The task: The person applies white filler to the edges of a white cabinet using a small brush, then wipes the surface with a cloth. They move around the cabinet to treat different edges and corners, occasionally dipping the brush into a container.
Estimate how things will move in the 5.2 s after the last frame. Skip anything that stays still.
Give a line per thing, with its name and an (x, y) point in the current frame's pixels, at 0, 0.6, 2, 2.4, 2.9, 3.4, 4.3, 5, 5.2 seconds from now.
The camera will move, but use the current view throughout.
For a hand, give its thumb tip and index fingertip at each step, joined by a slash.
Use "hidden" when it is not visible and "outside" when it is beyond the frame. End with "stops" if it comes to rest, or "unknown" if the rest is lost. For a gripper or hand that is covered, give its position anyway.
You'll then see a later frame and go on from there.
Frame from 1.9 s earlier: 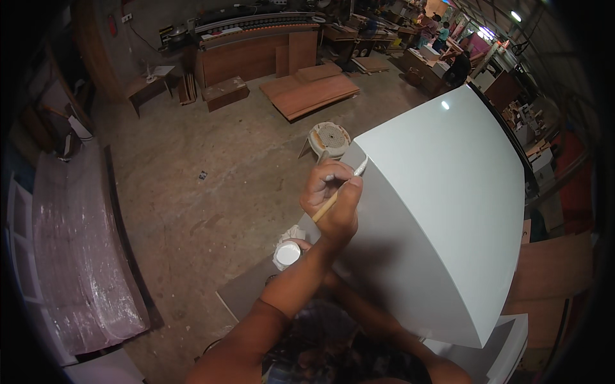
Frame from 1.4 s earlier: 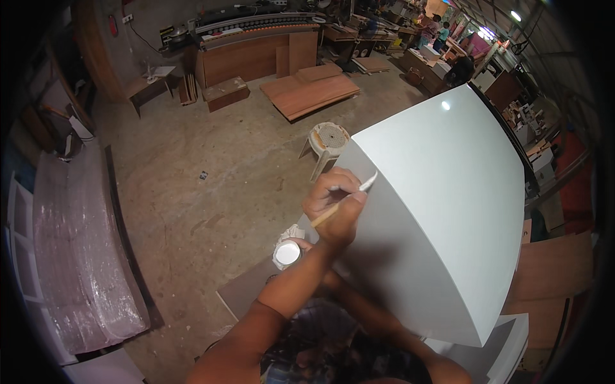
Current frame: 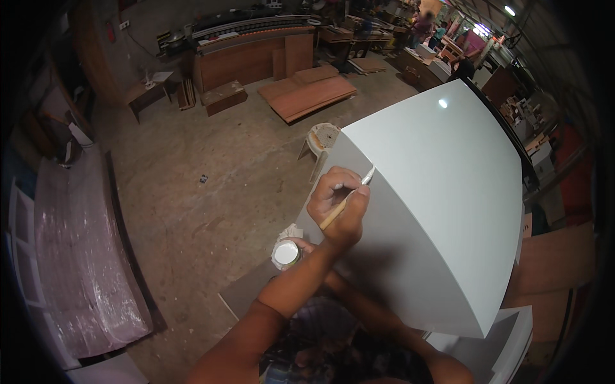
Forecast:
small wooden-handled brush: (347, 200) (366, 240) (317, 312) (315, 346) (325, 250) (346, 194) (352, 198) (363, 209) (367, 214)
small green cup of white filler: (285, 253) (288, 254) (323, 309) (345, 327) (313, 278) (283, 258) (285, 260) (289, 267) (290, 270)
white cloth: (290, 233) (291, 233) (333, 288) (356, 308) (310, 301) (292, 236) (294, 236) (297, 244) (299, 246)
left hand: (362, 189)/(354, 184) (380, 239)/(376, 235) (325, 312)/(319, 308) (318, 348)/(316, 346) (330, 243)/(318, 247) (358, 180)/(346, 184) (364, 183)/(352, 189) (374, 194)/(364, 200) (377, 199)/(368, 207)
right hand: (285, 261)/(282, 240) (284, 267)/(282, 243) (316, 328)/(317, 294) (337, 345)/(340, 312) (297, 295)/(298, 262) (278, 279)/(280, 242) (280, 281)/(284, 242) (284, 291)/(285, 249) (285, 293)/(286, 251)

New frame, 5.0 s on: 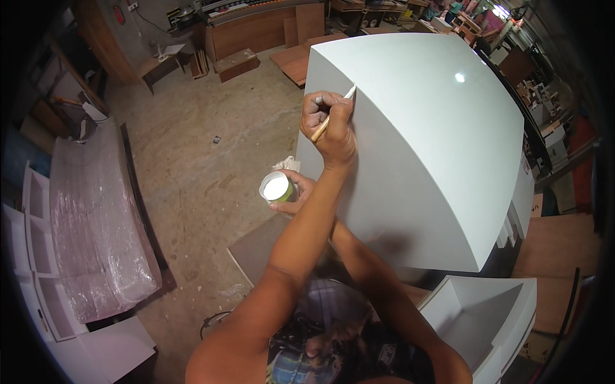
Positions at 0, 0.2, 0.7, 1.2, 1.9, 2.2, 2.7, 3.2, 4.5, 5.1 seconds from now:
small wooden-handled brush: (333, 114) (337, 118) (345, 127) (343, 135) (351, 135) (357, 142) (372, 156) (382, 170) (265, 223) hidden
small green cup of white filler: (278, 188) (279, 190) (281, 196) (281, 200) (285, 200) (286, 204) (289, 208) (288, 211) (312, 240) (294, 247)
white cloth: (286, 165) (288, 167) (291, 173) (290, 178) (293, 178) (295, 181) (298, 186) (297, 188) (317, 215) (305, 212)
left hand: (343, 102)/(333, 106) (345, 105)/(337, 110) (352, 116)/(344, 118) (354, 125)/(345, 128) (359, 121)/(352, 125) (365, 128)/(358, 132) (382, 143)/(372, 145) (393, 158)/(383, 162) (261, 224)/(264, 216) (267, 222)/(275, 220)
right hand: (271, 209)/(276, 173) (272, 212)/(277, 174) (276, 216)/(279, 181) (277, 220)/(280, 185) (279, 221)/(282, 186) (280, 224)/(283, 189) (283, 228)/(285, 193) (283, 231)/(285, 197) (307, 259)/(307, 223) (292, 271)/(290, 231)

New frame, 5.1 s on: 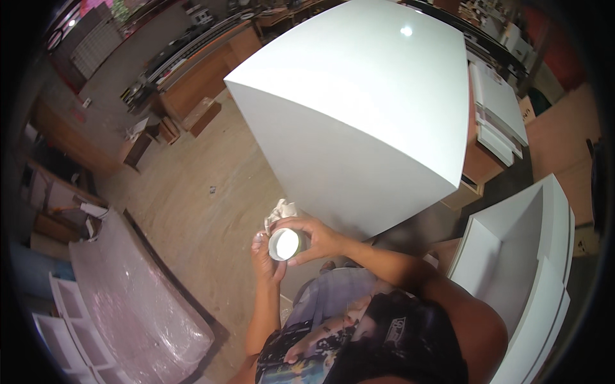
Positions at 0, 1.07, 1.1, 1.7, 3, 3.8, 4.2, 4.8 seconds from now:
small wooden-handled brush: hidden (326, 241) (330, 243) (361, 268) (353, 265) (357, 266) stops
small green cup of white filler: (284, 244) (340, 262) (344, 265) (373, 285) stops
white cloth: (281, 211) (268, 190) (270, 182) (282, 126) (291, 124) (300, 128) (304, 129) (317, 135)
left hand: (260, 234)/(267, 230) (249, 176)/(252, 168) (247, 164)/(251, 157) (255, 97)/(255, 101) (263, 97)/(262, 99) (272, 96)/(271, 100) (277, 98)/(275, 103) (293, 103)/(290, 111)
right hand: (291, 265)/(275, 232) (341, 281)/(322, 249) (346, 285)/(327, 254) (376, 304)/(361, 280) stops

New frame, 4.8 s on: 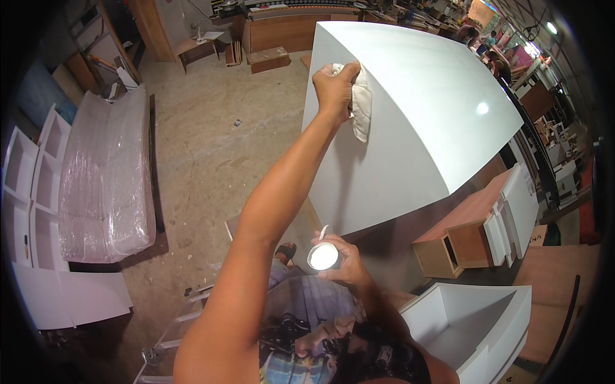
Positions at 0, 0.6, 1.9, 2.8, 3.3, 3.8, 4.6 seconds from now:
small wooden-handled brush: (322, 234) (320, 239) hidden hidden hidden (304, 247) (243, 157)
small green cup of white filler: (324, 256) (323, 260) (321, 268) (320, 273) (313, 277) (305, 266) (241, 175)
white cloth: (360, 101) (369, 116) (392, 149) (414, 182) (424, 210) (272, 186) (207, 241)
left hand: (357, 66)/(351, 71) (368, 79)/(360, 88) (396, 115)/(386, 125) (424, 154)/(412, 165) (437, 186)/(427, 194) (241, 135)/(256, 139) (199, 214)/(202, 220)
right hand: (319, 277)/(316, 245) (318, 280)/(315, 249) (317, 287)/(314, 258) (316, 290)/(314, 263) (311, 291)/(312, 256) (301, 283)/(302, 255) (235, 191)/(240, 167)

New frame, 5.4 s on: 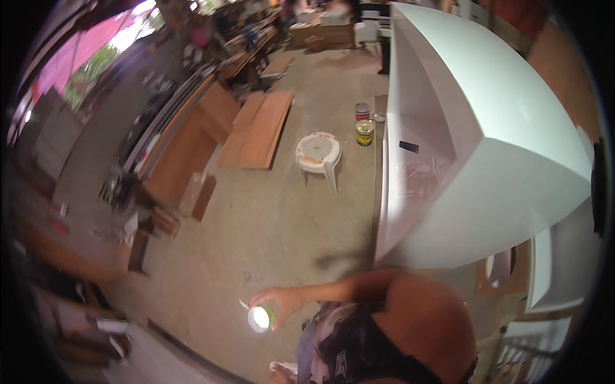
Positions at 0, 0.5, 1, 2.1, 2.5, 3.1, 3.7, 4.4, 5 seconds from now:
small wooden-handled brush: (245, 305) hidden hidden (318, 102) (356, 82) (390, 65) (391, 66) (389, 73) (388, 72)
small green cup of white filler: (261, 318) (225, 234) (229, 196) (323, 133) (343, 130) (361, 149) (365, 145) stops
white cloth: (283, 371) (217, 228) (234, 174) (337, 122) (360, 123) (379, 144) (383, 140) stops
left hand: (273, 357)/(272, 356) (217, 221)/(214, 219) (233, 172)/(233, 173) (320, 101)/(324, 105) (353, 83)/(359, 82) (386, 66)/(389, 63) (387, 67)/(391, 64) (387, 75)/(390, 72) (386, 74)/(388, 71)
right hand: (276, 330)/(251, 312) (228, 250)/(219, 226) (224, 210)/(229, 187) (312, 139)/(327, 129) (330, 132)/(350, 130) (348, 148)/(369, 149) (353, 144)/(373, 146) stops

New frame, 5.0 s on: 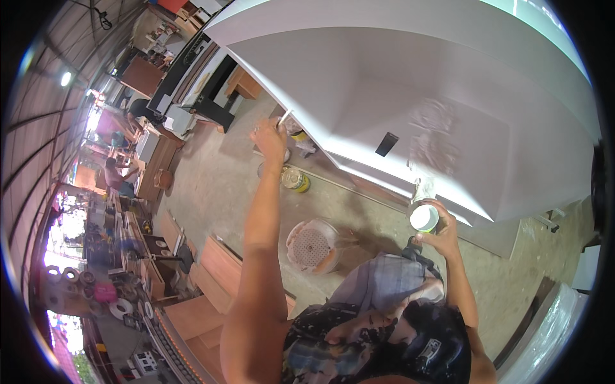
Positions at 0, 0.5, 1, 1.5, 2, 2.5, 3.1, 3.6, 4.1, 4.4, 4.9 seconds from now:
small wooden-handled brush: (282, 121) (407, 157) (442, 170) (414, 147) (393, 130) (376, 119) (376, 119) (376, 119) (376, 119) (376, 119) hidden
small green cup of white filler: (425, 219) (444, 197) (451, 176) (403, 147) (375, 131) (385, 123) stops
white cloth: (424, 189) (452, 172) (459, 157) (443, 165) (447, 210) (455, 213) (476, 335) (519, 297) (547, 270) (578, 197) (591, 165)
left hand: (283, 126)/(280, 121) (403, 163)/(402, 156) (451, 184)/(440, 141) (410, 156)/(396, 128) (382, 135)/(365, 115) (440, 212)/(450, 198) (464, 338)/(475, 336) (528, 288)/(527, 292) (560, 265)/(563, 252) (591, 173)/(584, 169) unknown
right hand: (416, 236)/(422, 207) (435, 212)/(443, 183) (442, 188)/(449, 166) (428, 175)/(447, 151) (450, 210)/(461, 201) (471, 215)/(462, 202) (492, 331)/(486, 318) (518, 316)/(524, 303) (556, 263)/(552, 247) (522, 263)/(516, 257) (503, 321)/(501, 324)

